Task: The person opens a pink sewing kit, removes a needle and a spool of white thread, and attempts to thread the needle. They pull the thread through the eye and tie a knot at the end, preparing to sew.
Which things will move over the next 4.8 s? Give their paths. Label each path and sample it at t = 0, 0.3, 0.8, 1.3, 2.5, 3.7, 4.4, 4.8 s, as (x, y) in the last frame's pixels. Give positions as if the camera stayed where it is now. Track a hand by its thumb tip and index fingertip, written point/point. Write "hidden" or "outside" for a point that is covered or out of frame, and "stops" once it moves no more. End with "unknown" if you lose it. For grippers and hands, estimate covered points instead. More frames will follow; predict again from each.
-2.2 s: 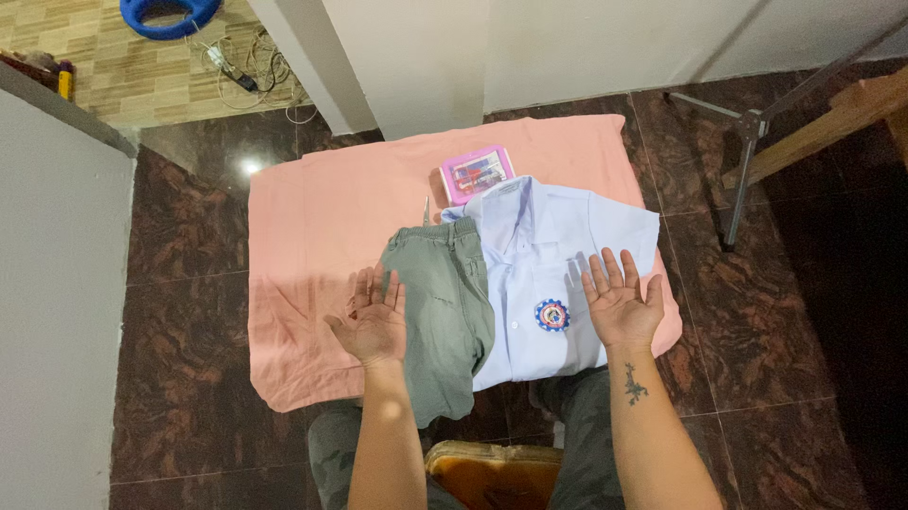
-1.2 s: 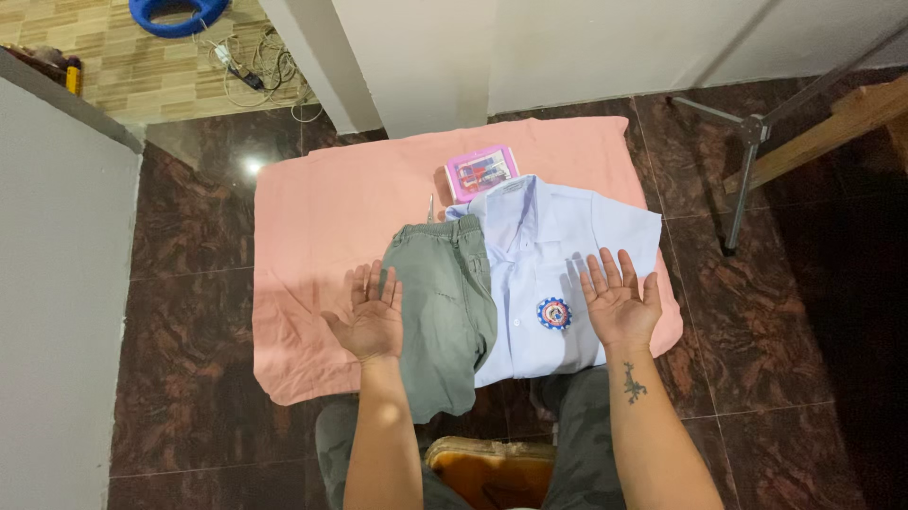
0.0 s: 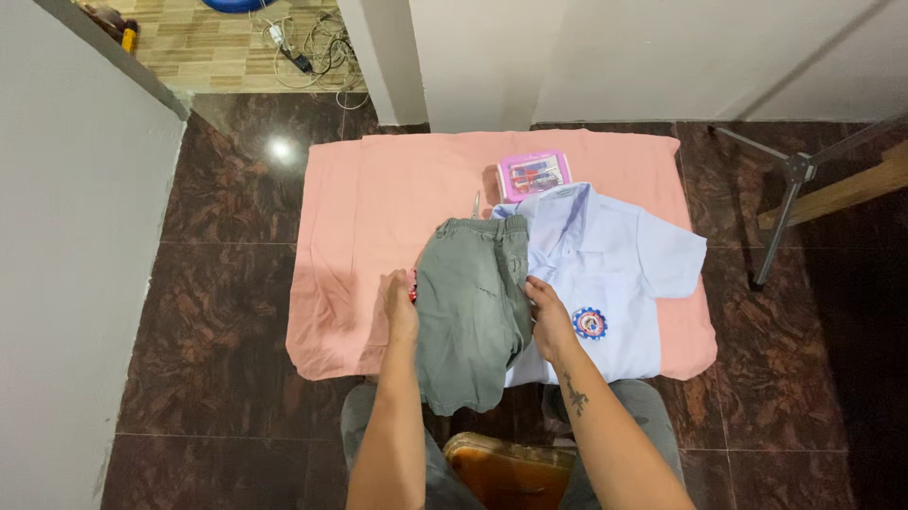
gray-green shorts: (471, 309) (471, 309) (380, 282) stops
round blue and red patch: (589, 323) (589, 323) (589, 323) (589, 323) (589, 323) (650, 308) (642, 307) (594, 295)
left hand: (399, 275)/(413, 278) (454, 287)/(428, 273) (343, 256)/(333, 249) (395, 264)/(351, 238) (492, 262)/(481, 242) (635, 319)/(632, 302) (627, 320)/(629, 295) (576, 315)/(579, 288)
right hand: (528, 285)/(525, 277) (489, 292)/(490, 284) (387, 269)/(397, 247) (538, 270)/(535, 255) (680, 316)/(686, 306) (645, 298)/(656, 301) (645, 317)/(651, 304) (644, 303)/(649, 287)

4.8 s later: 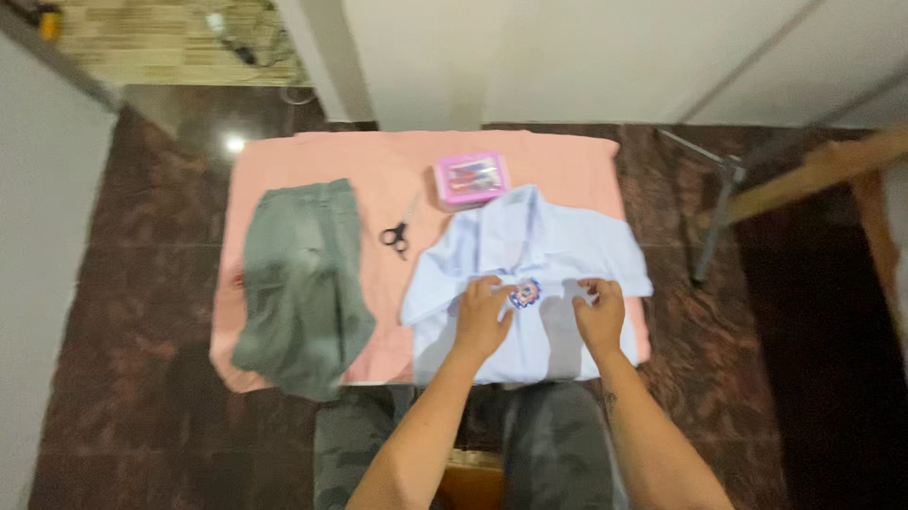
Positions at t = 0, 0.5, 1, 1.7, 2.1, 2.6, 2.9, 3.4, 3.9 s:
round blue and red patch: (525, 293) (461, 258) stops
pink sewing kit box: (471, 178) (476, 172) (440, 175) (409, 317) (404, 315) (396, 326) stops
left hand: (510, 313)/(513, 287) (444, 221)/(430, 202) (431, 218)/(414, 195) (380, 326)/(375, 323) (368, 327)/(369, 324) (377, 356)/(356, 309) (395, 363)/(383, 298) (400, 357)/(384, 298) (401, 356)/(387, 302)
right hand: (577, 300)/(582, 285) (484, 177)/(514, 154) (459, 184)/(473, 156) (445, 307)/(446, 294) (447, 299)/(448, 294) (456, 315)/(453, 303) (443, 337)/(442, 307) (429, 346)/(435, 313) (446, 330)/(442, 310)

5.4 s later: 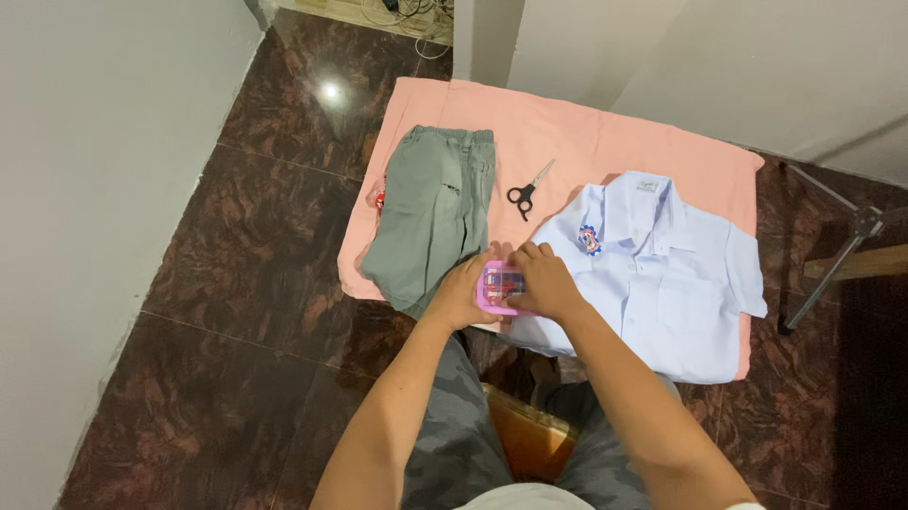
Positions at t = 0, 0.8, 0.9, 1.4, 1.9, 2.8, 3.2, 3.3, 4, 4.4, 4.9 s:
pink sewing kit box: (508, 286) (509, 283) (507, 286) (521, 271) (519, 268) (514, 269) (513, 271) (513, 272) (534, 263) stops
small red-handled scissors: hidden hidden hidden hidden hidden (528, 270) (540, 272) (562, 273) (566, 204) (571, 181) (561, 189)
left hand: (498, 322)/(491, 249) (504, 324)/(455, 292) (508, 329)/(468, 308) (507, 285)/(502, 266) (501, 250)/(510, 233) (503, 247)/(504, 241) (491, 255)/(496, 237) (490, 258)/(492, 235) (511, 235)/(514, 232) stops
right hand: (512, 304)/(512, 266) (514, 274)/(517, 251) (512, 277)/(515, 258) (536, 274)/(538, 260) (505, 282)/(497, 280) (533, 281)/(533, 263) (557, 282)/(559, 273) (566, 283)/(572, 276) (566, 210)/(567, 217) (575, 187)/(576, 192) (572, 197)/(574, 194)

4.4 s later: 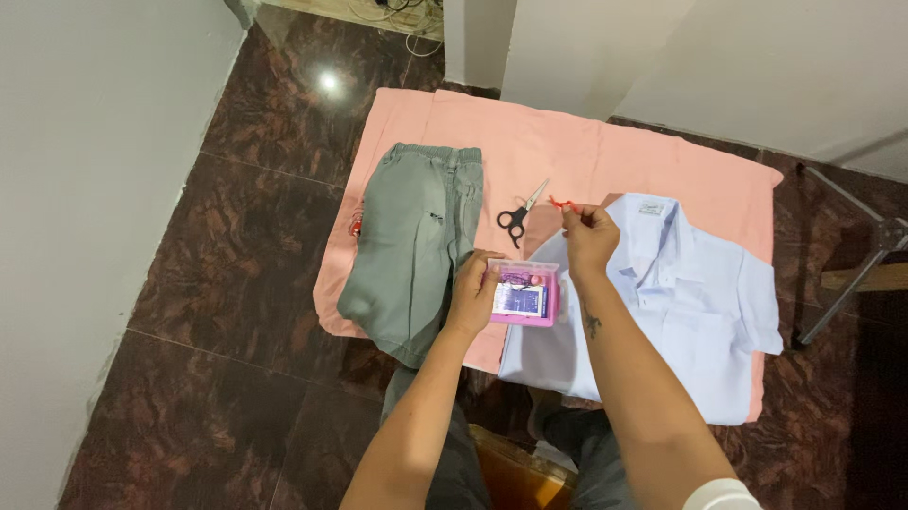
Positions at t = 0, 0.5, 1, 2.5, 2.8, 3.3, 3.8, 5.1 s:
small red-handled scissors: (562, 205) (552, 209) (548, 222) stops
needle with thread: hidden hidden (583, 236) (618, 248) (728, 192) (738, 180) (732, 204) (661, 251)
left hand: (496, 267)/(501, 260) (494, 267)/(496, 255) (488, 277)/(491, 254) (525, 295)/(521, 282) (518, 287)/(516, 281) (574, 307)/(581, 291) (490, 296)/(502, 303) (539, 280)/(546, 274)
right hand: (567, 206)/(569, 211) (565, 214)/(567, 209) (590, 227)/(585, 219) (639, 226)/(648, 207) (738, 205)/(746, 191) (735, 196)/(760, 171) (741, 209)/(752, 196) (675, 246)/(683, 235)

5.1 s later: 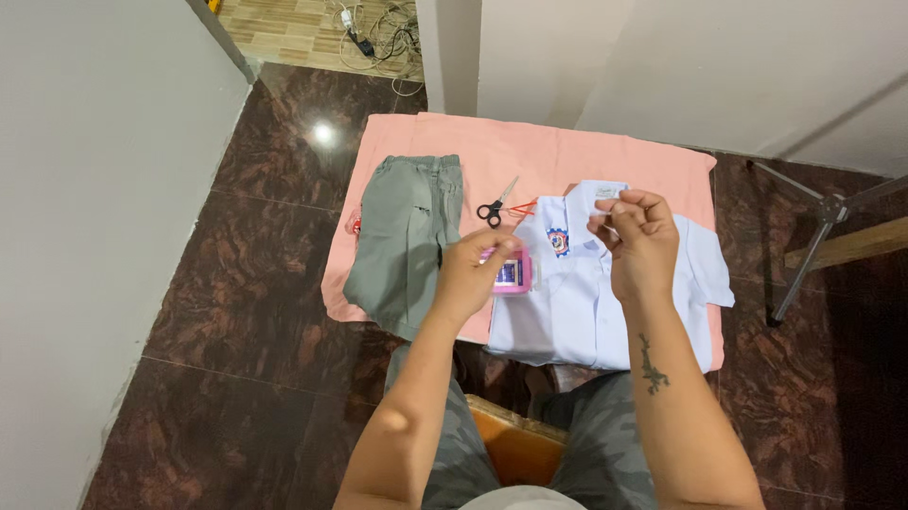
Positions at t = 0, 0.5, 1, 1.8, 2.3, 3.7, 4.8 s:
black-handled scissors: (497, 204) (497, 204) (497, 204) (497, 204) (497, 204) (497, 204) (516, 205)
small red-handled scissors: (521, 208) (521, 208) (521, 208) (521, 208) hidden (477, 161) (478, 172)
needle with thread: (607, 210) (468, 219) (423, 214) (421, 205) (450, 199) (447, 190) (466, 199)
left hand: (511, 245)/(517, 241) (460, 218)/(471, 220) (406, 205)/(418, 206) (407, 202)/(414, 206) (446, 198)/(447, 200) (444, 191)/(447, 196) (463, 197)/(465, 202)
right hand: (619, 206)/(624, 196) (595, 241)/(592, 235) (594, 269)/(589, 263) (611, 249)/(611, 241) (486, 218)/(506, 229) (485, 198)/(499, 195) (514, 227)/(535, 225)

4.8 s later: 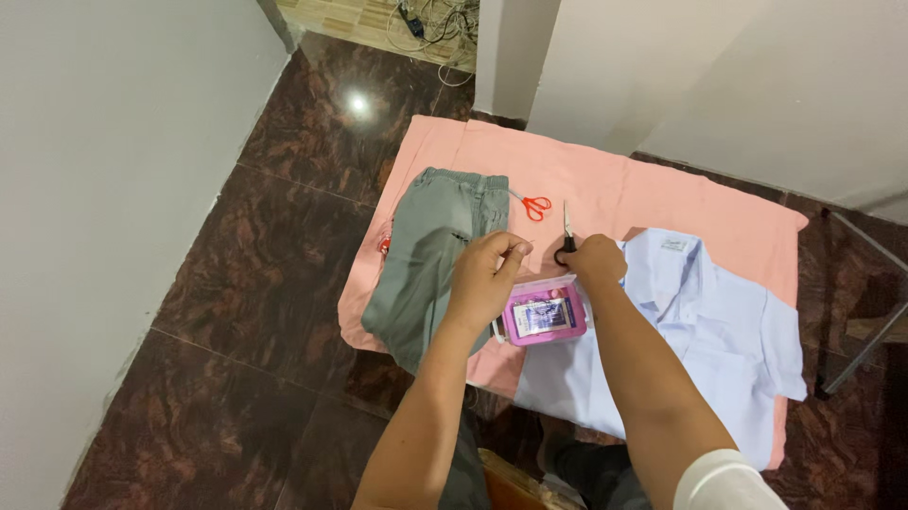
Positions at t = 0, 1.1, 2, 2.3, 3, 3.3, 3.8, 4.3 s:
black-handled scissors: (567, 238) (635, 464) (617, 484) (621, 493) (623, 330) (608, 230) (580, 236) (580, 236)
needle with thread: (526, 248) (561, 320) (577, 360) (578, 361) (538, 327) (533, 286) (526, 260) (460, 280)
left hand: (524, 247)/(524, 250) (554, 318)/(563, 324) (571, 361)/(575, 362) (571, 363)/(575, 366) (533, 330)/(534, 329) (527, 290)/(528, 290) (519, 263)/(522, 263) (453, 279)/(457, 279)
right hand: (560, 260)/(583, 260) (660, 473)/(598, 477) (631, 465)/(583, 488) (633, 472)/(590, 487) (616, 329)/(610, 337) (595, 248)/(615, 256) (600, 249)/(597, 255) (661, 354)/(657, 376)

